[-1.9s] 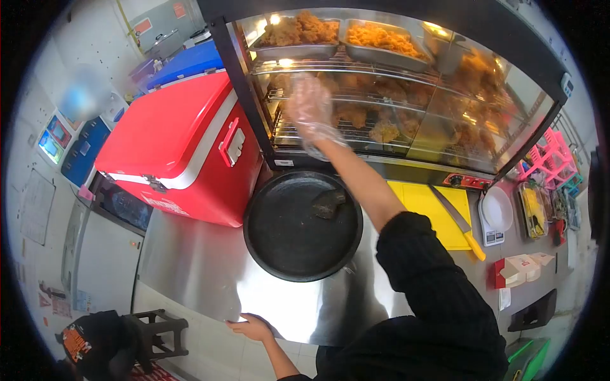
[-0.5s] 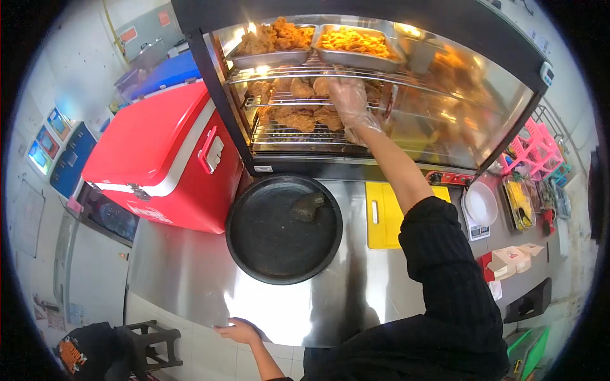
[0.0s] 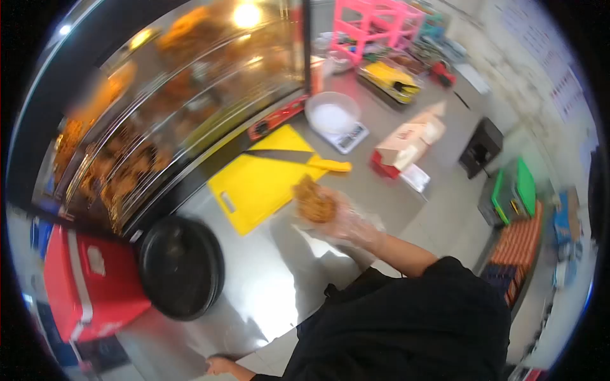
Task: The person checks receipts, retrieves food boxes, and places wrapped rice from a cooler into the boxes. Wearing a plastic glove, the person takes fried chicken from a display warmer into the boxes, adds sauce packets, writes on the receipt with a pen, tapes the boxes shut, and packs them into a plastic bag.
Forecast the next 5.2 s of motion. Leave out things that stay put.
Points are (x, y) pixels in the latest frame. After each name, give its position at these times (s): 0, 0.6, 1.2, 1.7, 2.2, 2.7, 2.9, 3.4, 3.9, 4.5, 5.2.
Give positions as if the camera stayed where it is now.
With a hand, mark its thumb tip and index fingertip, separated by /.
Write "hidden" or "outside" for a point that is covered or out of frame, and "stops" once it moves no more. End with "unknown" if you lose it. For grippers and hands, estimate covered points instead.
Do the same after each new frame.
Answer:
fried chicken piece: (315, 203) (414, 141) (410, 135) (407, 131) stops
fried chicken piece: hidden hidden hidden (112, 193) (120, 193) (311, 202) (396, 202) (454, 151) (436, 124) hidden hidden
pink and red food box: (398, 150) (398, 150) (398, 150) (398, 150) (398, 150) (398, 150) (398, 150) (398, 150) (398, 150) (407, 145) (433, 107)
pink and red food box: (427, 125) (427, 125) (427, 125) (427, 125) (427, 125) (427, 125) (427, 125) (427, 125) (423, 128) (422, 127) (446, 90)
white paper receipt: (415, 177) (415, 177) (415, 177) (415, 177) (415, 177) (415, 177) (415, 177) (415, 177) (415, 177) (421, 177) (445, 134)
sliding glass warmer door: (224, 71) (224, 71) (224, 71) (224, 71) (224, 71) (211, 75) (181, 104) (188, 112) (230, 68) hidden hidden
left hand: (205, 357)/(206, 368) (218, 352)/(211, 361) (222, 348)/(217, 364) (220, 350)/(215, 364) (209, 335)/(201, 350) (177, 124)/(145, 118) (157, 133)/(129, 133) (166, 172)/(142, 172) (381, 156)/(369, 150) (401, 163)/(388, 161) (431, 116)/(421, 119)
right hand: (319, 188)/(301, 185) (412, 133)/(404, 131) (388, 143)/(389, 136) (121, 193)/(113, 183) (117, 199)/(119, 187) (330, 186)/(310, 185) (415, 196)/(397, 188) (461, 146)/(455, 144) (433, 117)/(433, 113) (431, 116)/(428, 108) (456, 90)/(450, 79)

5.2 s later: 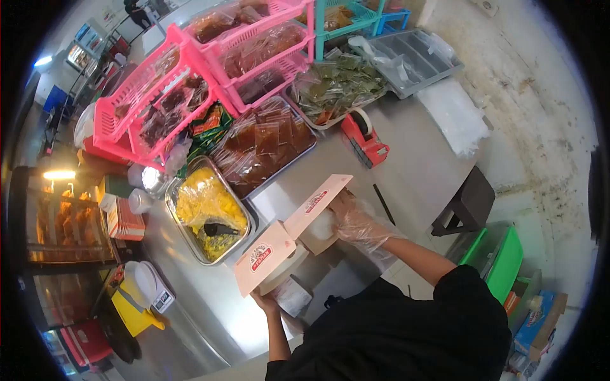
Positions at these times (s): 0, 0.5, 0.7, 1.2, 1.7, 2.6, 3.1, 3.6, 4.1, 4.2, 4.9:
pink and red food box: (270, 261) (280, 247) stops
pink and red food box: (319, 215) (338, 197) stops
white paper receipt: (292, 296) (298, 287) stops
clear sauce packet: hidden hidden hidden hidden hidden (253, 51) (320, 84) (347, 198) (276, 266) (261, 264) hidden
clear sauce packet: hidden hidden hidden hidden hidden (261, 43) (340, 70) (422, 217) (324, 214) (321, 222) hidden
left hand: (249, 288)/(248, 277) (267, 280)/(249, 276) (289, 301)/(269, 307) (323, 313)/(304, 321) (318, 287)/(303, 287) (285, 126)/(275, 111) (303, 65)/(323, 62) (357, 217)/(360, 197) (283, 274)/(278, 269) (272, 266)/(264, 262) (289, 353)/(251, 334)
right hand: (334, 226)/(326, 197) (388, 115)/(381, 108) (335, 65)/(327, 62) (239, 74)/(241, 73) (257, 53)/(254, 49) (260, 42)/(255, 38) (333, 40)/(327, 39) (432, 189)/(426, 174) (337, 212)/(337, 206) (334, 216)/(333, 204) (227, 342)/(201, 307)

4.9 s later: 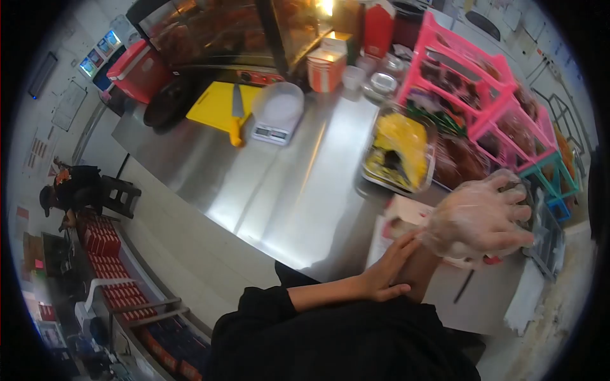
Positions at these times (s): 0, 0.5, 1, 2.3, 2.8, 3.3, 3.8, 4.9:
white paper receipt: (379, 243) (379, 243) (379, 243) (379, 243) (379, 243) (379, 243) (389, 261) (379, 249)
black pen: (464, 286) (464, 286) (464, 286) (464, 286) (464, 286) (463, 285) (410, 290) (392, 270)
left hand: (410, 285)/(420, 239) (193, 173)/(210, 160) (190, 153)/(205, 142) (217, 127)/(221, 118) (273, 187)/(277, 175) (378, 265)/(363, 249) (380, 272)/(384, 255) (374, 271)/(380, 239)
right hand: (424, 221)/(421, 180) (228, 124)/(246, 119) (232, 122)/(250, 120) (226, 131)/(229, 126) (317, 202)/(322, 196) (458, 297)/(462, 300) (409, 278)/(409, 277) (384, 249)/(384, 258)

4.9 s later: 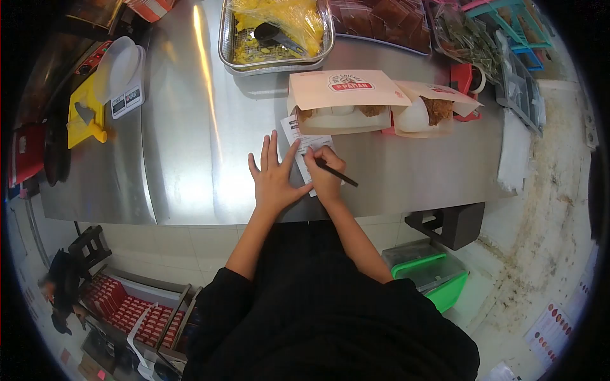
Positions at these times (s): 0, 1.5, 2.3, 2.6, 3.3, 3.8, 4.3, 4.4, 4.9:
pink and red food box: (431, 109) (431, 109) (431, 109) (417, 107) (460, 174) (458, 183) (465, 187) (461, 186) (450, 179)
white paper receipt: (305, 152) hidden (324, 163) stops
black pen: (335, 171) (353, 184) (386, 170) stops
right hand: (310, 150)/(316, 162) (322, 165)/(329, 174) (426, 154)/(432, 150) (449, 130)/(446, 124) (478, 175)/(480, 161) (478, 190)/(482, 171) (477, 210)/(477, 189) (473, 198)/(473, 178) (491, 180)/(480, 158)

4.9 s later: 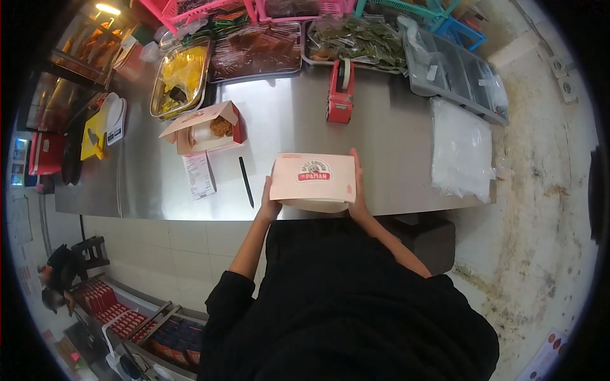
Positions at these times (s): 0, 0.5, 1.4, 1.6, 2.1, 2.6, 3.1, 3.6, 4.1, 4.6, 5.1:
pink and red food box: (314, 181) (318, 170) (319, 171) (323, 171) (320, 173) (316, 174) (319, 175) (319, 174) (310, 155) (308, 138) (307, 138)
left hand: (265, 177)/(283, 166) (268, 172)/(283, 159) (289, 180)/(284, 162) (285, 178)/(285, 166) (278, 184)/(279, 160) (279, 177)/(281, 163) (296, 202)/(309, 147) (304, 207)/(319, 172) (317, 179)/(317, 170) (320, 157)/(316, 151) (313, 160)/(319, 149)
right hand: (360, 171)/(352, 152) (351, 158)/(343, 136) (368, 159)/(362, 151) (361, 170)/(357, 155) (355, 191)/(355, 163) (327, 163)/(333, 145) (341, 202)/(323, 160) (341, 202)/(330, 180) (347, 114)/(353, 98) (363, 117)/(360, 119) (326, 153)/(347, 144)

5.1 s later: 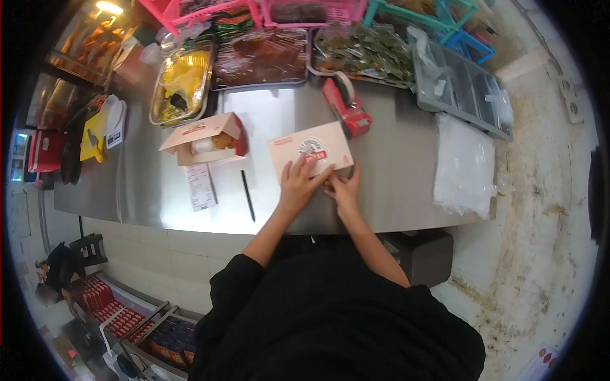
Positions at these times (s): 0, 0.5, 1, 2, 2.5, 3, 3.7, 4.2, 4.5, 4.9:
pink and red food box: (207, 140) (199, 140) (203, 146) (199, 148) (210, 141) (201, 138) (170, 138) (125, 159) stops
pink and red food box: (311, 153) (309, 153) (309, 153) (309, 153) (309, 153) (309, 153) (309, 153) (305, 153) (237, 150) (200, 134)
white paper receipt: (200, 187) (200, 187) (200, 187) (200, 187) (200, 187) (200, 187) (200, 187) (200, 187) (206, 183) (177, 214)
left hand: (317, 178)/(323, 167) (170, 157)/(151, 155) (174, 154)/(173, 137) (204, 174)/(212, 156) (216, 166)/(216, 162) (216, 165)/(213, 162) (212, 169)/(215, 155) (197, 195)/(176, 194) (203, 190)/(177, 184) (169, 218)/(167, 208)
right hand: (329, 171)/(351, 161) (228, 142)/(232, 119) (225, 143)/(229, 127) (225, 174)/(217, 150) (364, 113)/(363, 115) (375, 139)/(374, 139) (227, 170)/(264, 150) (306, 176)/(279, 139) (226, 185)/(205, 131) (186, 182)/(186, 151)

